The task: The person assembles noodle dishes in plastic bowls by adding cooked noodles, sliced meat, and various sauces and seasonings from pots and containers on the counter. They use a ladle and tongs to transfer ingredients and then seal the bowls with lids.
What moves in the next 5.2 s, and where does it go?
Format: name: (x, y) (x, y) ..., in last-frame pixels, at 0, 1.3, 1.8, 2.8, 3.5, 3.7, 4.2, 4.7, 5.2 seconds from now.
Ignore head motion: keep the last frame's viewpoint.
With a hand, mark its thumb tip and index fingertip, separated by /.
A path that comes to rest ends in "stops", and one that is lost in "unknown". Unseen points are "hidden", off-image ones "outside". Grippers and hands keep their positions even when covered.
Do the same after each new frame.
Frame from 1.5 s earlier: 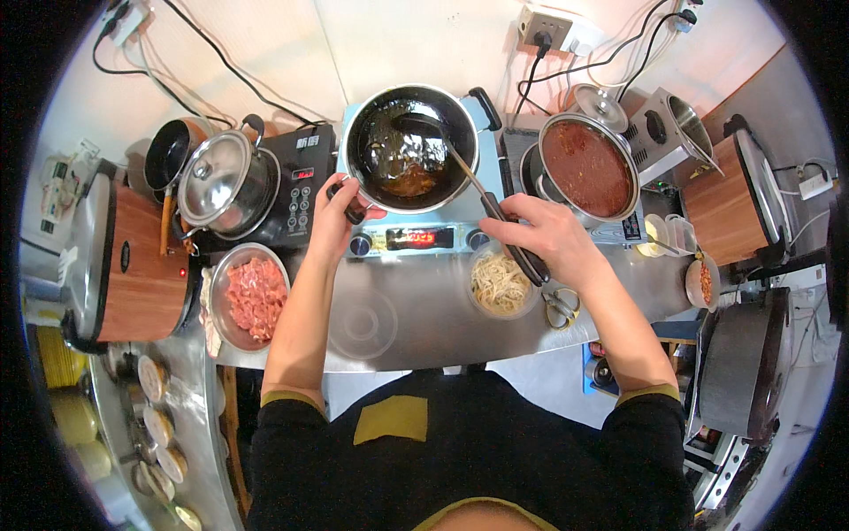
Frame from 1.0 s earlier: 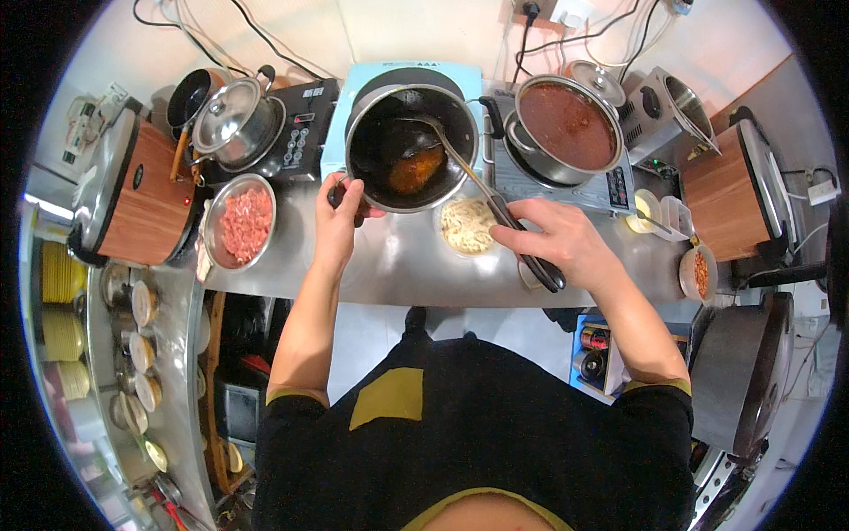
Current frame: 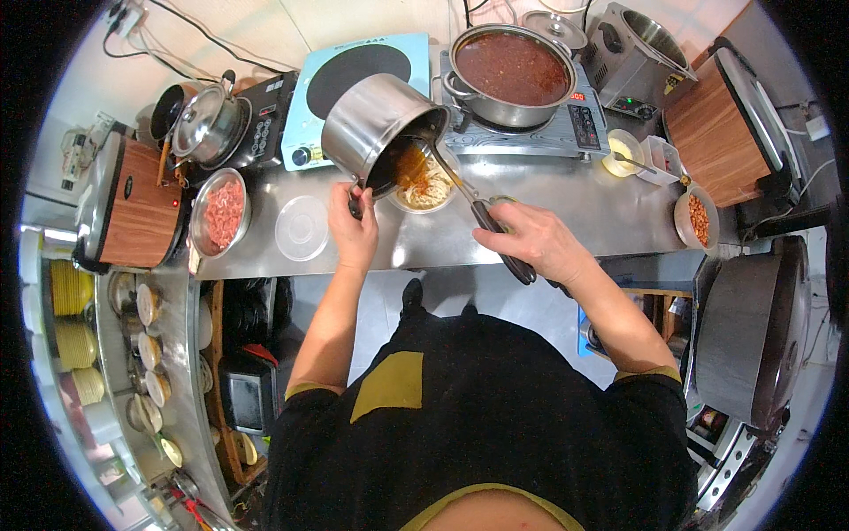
steel pot with black handles and dark interior: (382, 134) (344, 124) (342, 95) (366, 70) (353, 86) (330, 102) (336, 96) (339, 92) (353, 111)
ladle with black handle: (466, 190) (558, 91) (571, 76) (551, 51) (472, 38) (553, 42) (574, 72) (553, 77) (562, 87)
left hand: (368, 193)/(359, 193) (309, 172)/(309, 172) (297, 142)/(306, 143) (324, 100)/(342, 109) (304, 111)/(321, 121) (280, 137)/(295, 139) (277, 125)/(284, 130) (292, 129)/(295, 132) (321, 160)/(317, 166)
right hand: (505, 243)/(489, 234) (575, 132)/(565, 117) (584, 108)/(576, 91) (615, 47)/(604, 40) (523, 17)/(513, 16) (618, 42)/(609, 34) (618, 77)/(616, 69) (590, 129)/(570, 104) (592, 142)/(576, 115)

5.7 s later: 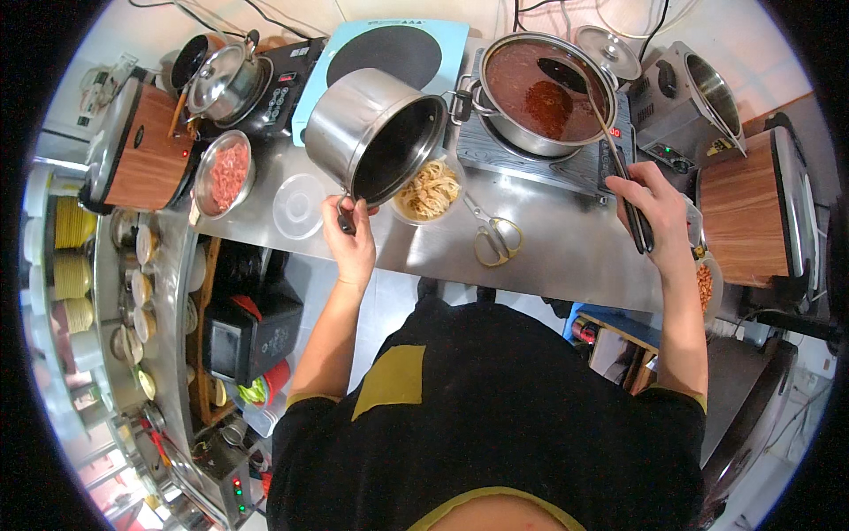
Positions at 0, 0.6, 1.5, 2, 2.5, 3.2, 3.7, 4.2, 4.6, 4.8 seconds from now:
steel pot with black handles and dark interior: (375, 137) (377, 141) (333, 143) (334, 139) (382, 77) (433, 50) stops
ladle with black handle: (608, 137) (608, 166) (558, 148) (572, 136) (589, 129) (593, 115) (597, 126) (557, 82) (479, 79) (486, 87)
left hand: (362, 202)/(353, 203) (367, 214)/(360, 217) (294, 209)/(296, 207) (291, 203)/(296, 203) (332, 114)/(340, 121) (385, 63)/(400, 82) (369, 73)/(385, 82) (388, 86)/(397, 80) stops
right hand: (625, 207)/(618, 184) (618, 194)/(615, 177) (566, 162)/(578, 145) (608, 202)/(615, 175) (618, 125)/(612, 128) (604, 149)/(607, 139) (656, 150)/(644, 147) (622, 94)/(608, 95) (480, 100)/(481, 87) (481, 156)/(470, 128)

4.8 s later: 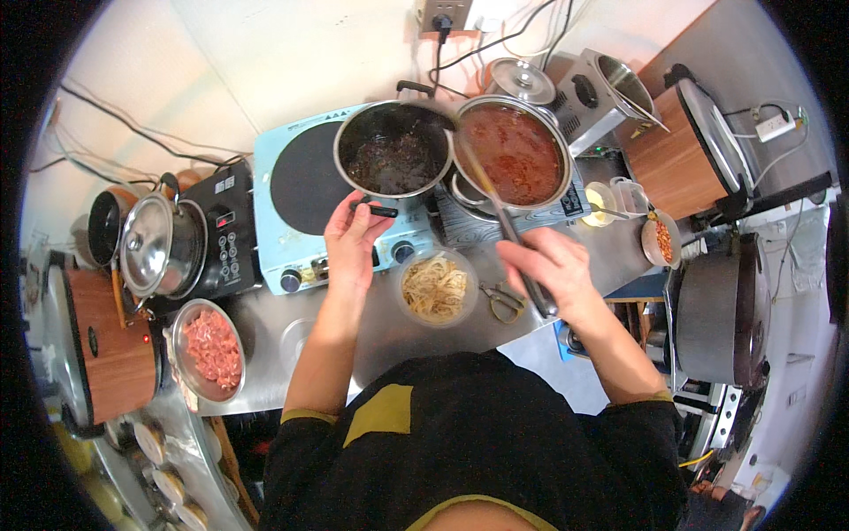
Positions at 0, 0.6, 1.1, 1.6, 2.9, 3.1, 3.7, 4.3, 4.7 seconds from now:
ladle with black handle: (488, 189) (568, 178) (553, 159) (466, 179) (564, 182) (567, 178) (517, 150) (542, 175) (572, 189)
right hand: (518, 259)/(510, 244) (621, 189)/(608, 186) (620, 169)/(602, 165) (494, 232)/(490, 214) (620, 191)/(607, 187) (625, 189)/(611, 186) (584, 155)/(568, 150) (553, 246)/(552, 227) (601, 191)/(593, 190)

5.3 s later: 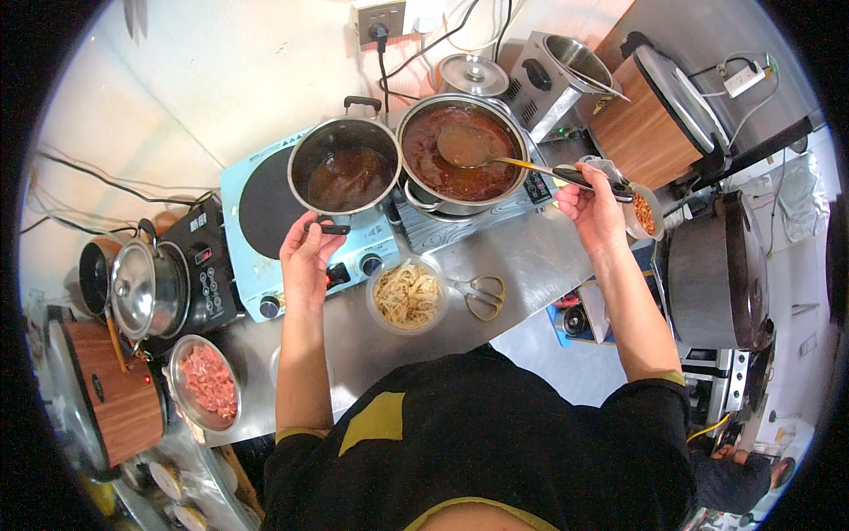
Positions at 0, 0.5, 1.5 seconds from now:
ladle with black handle: (533, 166) (484, 148) (524, 169)
right hand: (590, 168)/(576, 166) (555, 144)/(539, 142) (552, 186)/(548, 182)

